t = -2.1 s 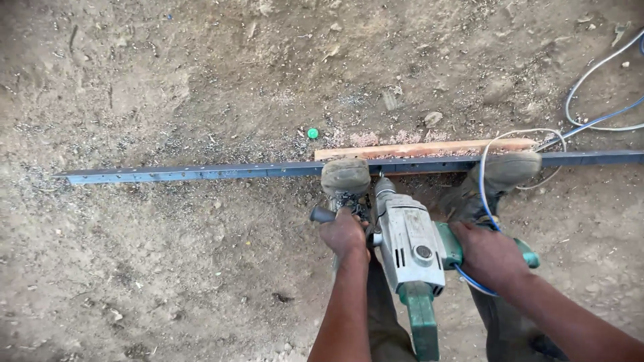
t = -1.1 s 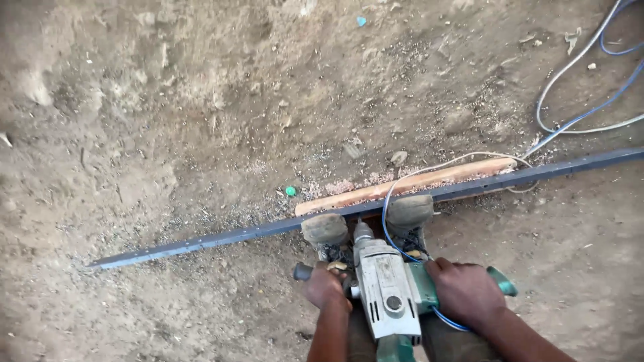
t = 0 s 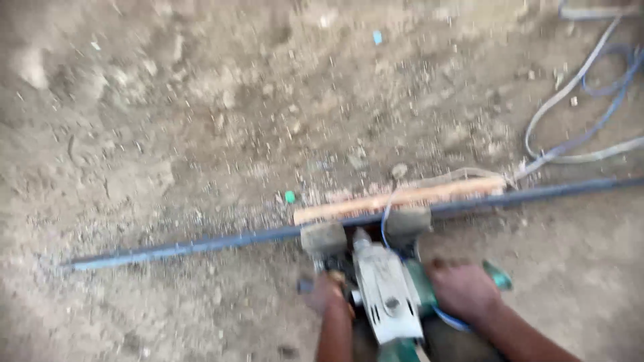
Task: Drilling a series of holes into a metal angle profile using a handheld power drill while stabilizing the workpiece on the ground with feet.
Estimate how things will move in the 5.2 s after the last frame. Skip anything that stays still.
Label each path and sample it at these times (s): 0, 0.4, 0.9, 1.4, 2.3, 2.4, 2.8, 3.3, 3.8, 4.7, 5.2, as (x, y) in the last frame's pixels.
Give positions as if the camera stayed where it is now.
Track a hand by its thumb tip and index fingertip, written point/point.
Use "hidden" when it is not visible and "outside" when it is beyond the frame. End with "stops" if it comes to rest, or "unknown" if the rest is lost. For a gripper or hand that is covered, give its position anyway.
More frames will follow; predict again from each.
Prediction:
grey and green corded power drill: (386, 294) (388, 283) (410, 342) (384, 341) (345, 316) (346, 313) (346, 314) (345, 307) (349, 302) (343, 300) (339, 303)
left hand: (323, 270)/(326, 273) (336, 279)/(342, 282) (339, 306)/(340, 313) (325, 314)/(328, 316) (290, 274)/(288, 272) (289, 274)/(289, 273) (293, 270)/(291, 270) (299, 271)/(297, 269) (293, 277)/(292, 269) (310, 278)/(312, 273) (295, 277)/(295, 276)
right hand: (440, 278)/(435, 271) (444, 280)/(445, 280) (481, 338)/(457, 317) (456, 350)/(437, 331) (402, 324)/(390, 304) (399, 324)/(389, 304) (395, 319)/(389, 298) (409, 304)/(402, 290) (409, 297)/(401, 282) (428, 295)/(420, 281) (407, 293)/(399, 280)

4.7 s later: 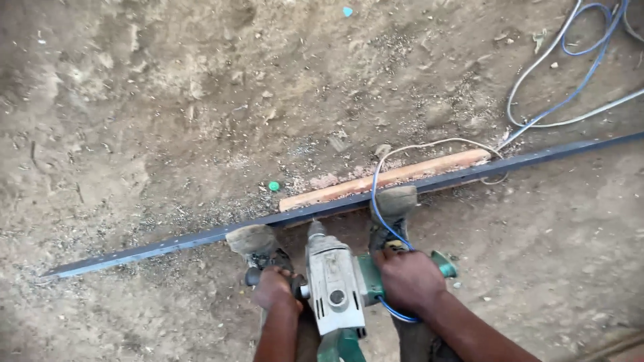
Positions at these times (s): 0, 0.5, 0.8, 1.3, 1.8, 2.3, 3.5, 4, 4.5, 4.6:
grey and green corded power drill: (334, 287) (330, 289) (336, 290) (334, 311) (308, 308) (305, 313) (303, 306) stops
left hand: (300, 268)/(301, 263) (285, 269)/(285, 268) (283, 267)/(285, 267) (274, 285)/(281, 293) (247, 288)/(254, 293) (245, 288)/(250, 292) (242, 283)/(247, 284) (244, 283)/(247, 284) (242, 284)/(242, 284) (241, 285)/(241, 285)
right hand: (416, 272)/(407, 260) (396, 272)/(388, 261) (391, 285)/(382, 268) (393, 306)/(377, 286) (364, 302)/(349, 285) (360, 300)/(349, 287) (358, 295)/(347, 275) stops

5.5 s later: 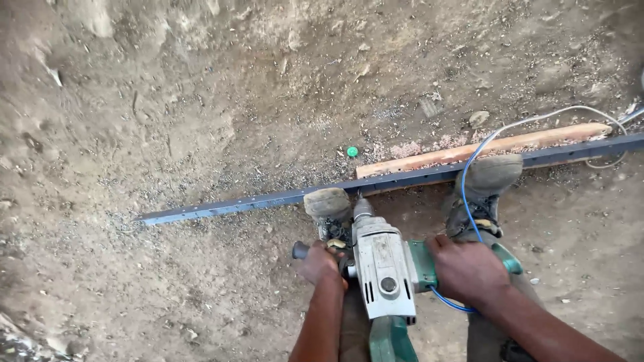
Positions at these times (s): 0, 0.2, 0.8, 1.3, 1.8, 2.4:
grey and green corded power drill: (382, 273) (378, 270) (350, 251) (393, 319) outside outside
left hand: (318, 244)/(317, 241) (318, 242)/(318, 240) (313, 230)/(313, 228) (332, 275)/(330, 278) outside outside
right hand: (446, 268)/(434, 251) (444, 264)/(430, 245) (408, 233)/(408, 237) (461, 307)/(453, 288) outside/(582, 339) outside

